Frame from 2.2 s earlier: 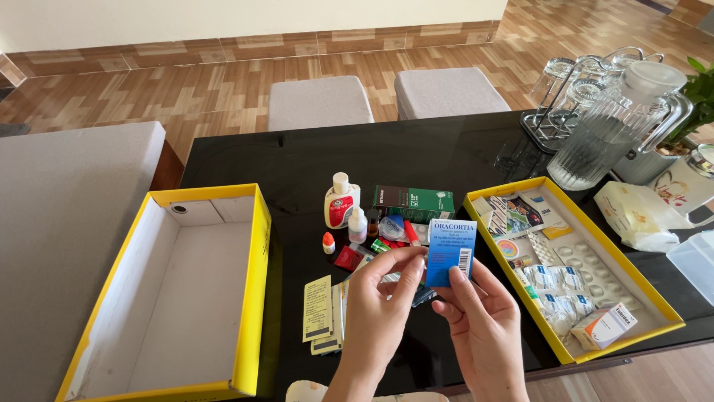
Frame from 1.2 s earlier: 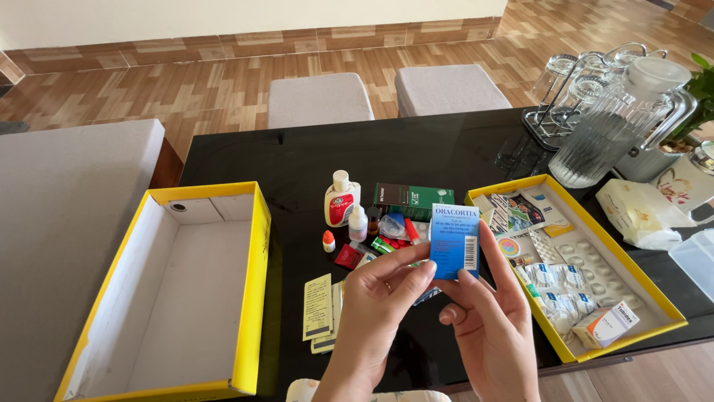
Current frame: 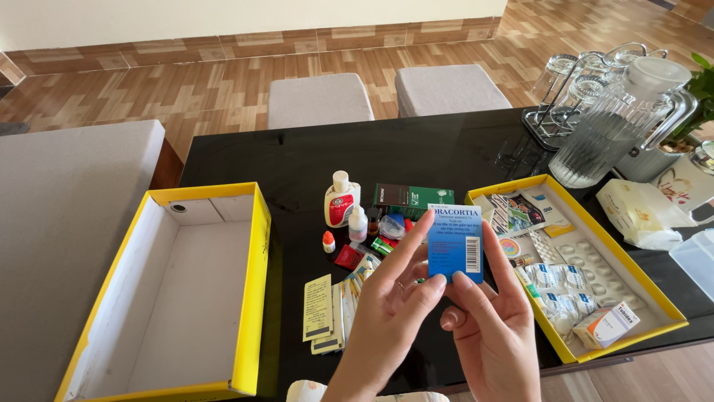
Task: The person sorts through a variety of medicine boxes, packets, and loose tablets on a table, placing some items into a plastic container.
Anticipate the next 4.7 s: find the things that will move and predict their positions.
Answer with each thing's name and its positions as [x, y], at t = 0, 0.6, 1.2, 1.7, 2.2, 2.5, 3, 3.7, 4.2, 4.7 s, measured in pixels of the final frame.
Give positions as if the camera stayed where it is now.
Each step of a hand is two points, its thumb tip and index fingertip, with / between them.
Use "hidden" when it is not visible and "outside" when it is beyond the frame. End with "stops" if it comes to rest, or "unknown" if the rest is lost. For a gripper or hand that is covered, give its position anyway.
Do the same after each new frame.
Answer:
blue Oracortia packet: [455, 243] [449, 244] [446, 243] [543, 271] [566, 285] [558, 288] [554, 291] [550, 296] stops
clear tube with red cap: [411, 229] [411, 229] [411, 229] [411, 229] [411, 229] [411, 229] [411, 229] [411, 229] [403, 254] [419, 245]
left hand: [438, 282]/[427, 215] [439, 276]/[427, 217] [436, 274]/[417, 219] [413, 263]/[400, 235] [413, 264]/[401, 239] [415, 267]/[406, 246] [412, 267]/[406, 247] [409, 268]/[414, 265] [402, 263]/[408, 260] [403, 264]/[409, 260]
right hand: [464, 284]/[484, 229] [459, 283]/[478, 230] [459, 273]/[457, 245] [558, 285]/[565, 272] [576, 295]/[585, 278] [567, 295]/[574, 281] [552, 293]/[568, 286] [457, 274]/[466, 266] [429, 277]/[440, 279] [455, 278]/[440, 280]

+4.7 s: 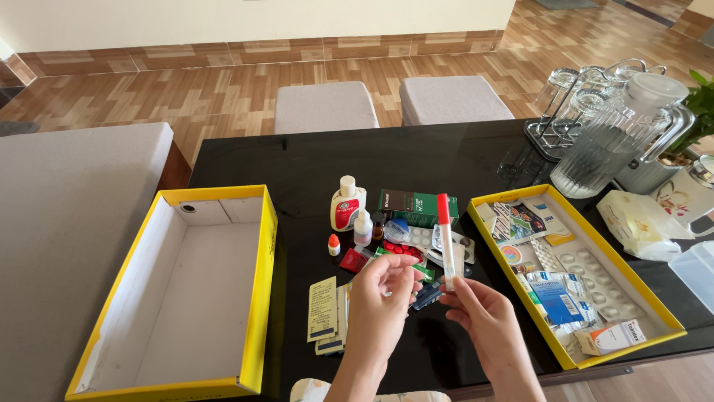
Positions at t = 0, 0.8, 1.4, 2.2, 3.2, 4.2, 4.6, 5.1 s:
clear tube with red cap: [446, 242] [425, 254] [419, 254] [422, 260] [606, 266] stops
left hand: [412, 267]/[418, 264] [422, 261]/[433, 265] [425, 264]/[415, 261] [431, 272]/[414, 269] [406, 260]/[411, 260] [392, 256]/[397, 257] [371, 252]/[377, 249] [373, 252]/[377, 250]
right hand: [461, 283]/[446, 285] [438, 299]/[420, 310] [436, 300]/[415, 296] [429, 303]/[414, 295] [623, 296]/[632, 291] [608, 287]/[624, 285] [443, 279]/[445, 266] [430, 277]/[430, 265]

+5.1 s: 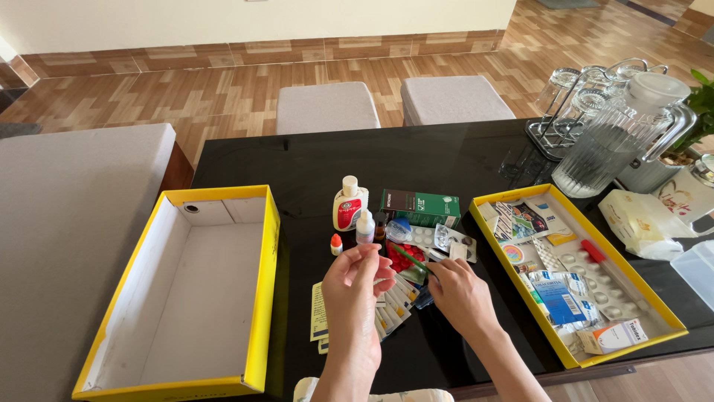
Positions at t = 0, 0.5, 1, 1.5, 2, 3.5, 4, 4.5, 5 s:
green Almagel sachet: [413, 259] [439, 246] [427, 265] [446, 259] [454, 262] [455, 268] [454, 265] [457, 269] [460, 275]
left hand: [374, 253]/[378, 250] [380, 254]/[387, 254] [390, 253]/[397, 252] [407, 263]/[408, 261] [410, 266]/[415, 263] [411, 266]/[415, 260] [408, 260]/[416, 243] [420, 269]/[424, 257] [419, 263]/[422, 263]
right hand: [431, 277]/[431, 265] [461, 273]/[449, 267] [463, 283]/[451, 272] [491, 263]/[480, 262] [495, 266]/[484, 266] [493, 277]/[492, 260] [488, 283]/[486, 255] [496, 279]/[488, 266] [499, 273]/[487, 284]

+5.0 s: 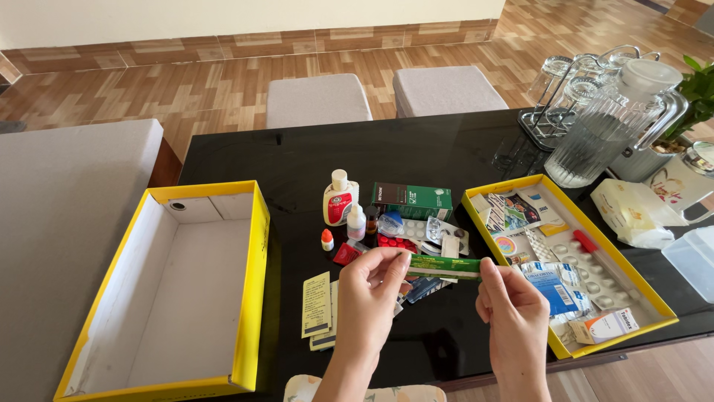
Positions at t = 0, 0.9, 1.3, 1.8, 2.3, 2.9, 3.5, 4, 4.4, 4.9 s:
left hand: [407, 255]/[411, 256] [397, 248]/[404, 250] stops

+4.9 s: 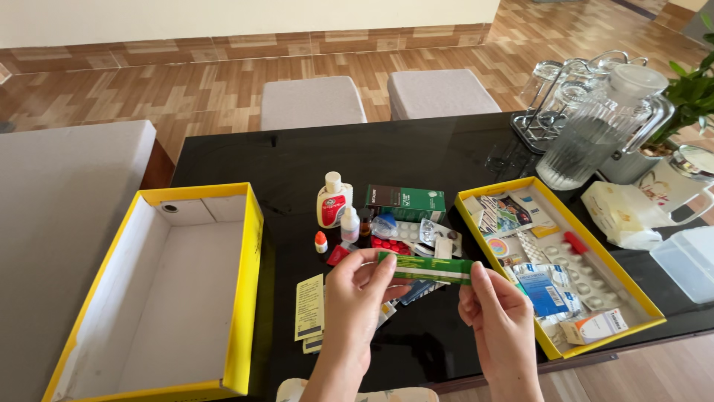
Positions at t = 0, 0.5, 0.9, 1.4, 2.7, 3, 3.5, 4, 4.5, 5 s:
green Almagel sachet: [425, 268] [425, 261] [433, 259] [428, 262] [427, 263] [426, 264] [422, 291] [430, 312] [410, 301] [402, 301]
clear plastic hinged container: [688, 260] [688, 260] [688, 260] outside outside outside outside [516, 279] [450, 268] [436, 270]
left hand: [390, 255]/[395, 258] [387, 253]/[394, 255] [397, 250]/[403, 252] [390, 253]/[396, 255] [391, 253]/[400, 256] [390, 254]/[396, 257] [390, 255]/[399, 265] [464, 270]/[443, 261] [442, 250]/[400, 234] [425, 245]/[400, 243]
right hand: [481, 269]/[462, 274] outside [694, 281]/outside [675, 293]/outside outside outside/[713, 263] outside [535, 284]/[536, 237] [475, 269]/[488, 219] [461, 265]/[472, 225]

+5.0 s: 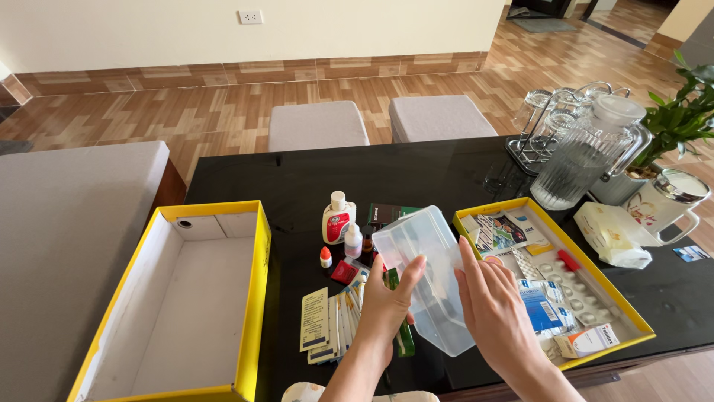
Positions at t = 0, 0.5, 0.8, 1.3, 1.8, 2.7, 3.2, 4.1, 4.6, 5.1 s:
green Almagel sachet: [400, 314] [405, 323] [414, 321] [399, 321] [388, 322] [399, 314] [398, 307] [382, 292] [381, 259] [391, 266]
clear plastic hinged container: [431, 279] [449, 283] [451, 274] [486, 267] [485, 290] [440, 154] [421, 174] [399, 178] stops
left hand: [422, 259]/[399, 258] [389, 247]/[423, 258] [381, 243]/[427, 255] [424, 271]/[401, 257] [404, 281]/[387, 273] [392, 273]/[381, 270] [371, 274]/[380, 269] [348, 262]/[358, 252] [345, 236]/[358, 226] [358, 264]/[375, 264]
right hand: [457, 279]/[467, 240] [535, 230]/[524, 223] [536, 261]/[502, 262] [533, 293]/[507, 284] [514, 332]/[503, 318] [476, 167]/[475, 165] [458, 180]/[457, 173] [437, 179]/[456, 161] [418, 288]/[410, 280] [431, 273]/[423, 267]

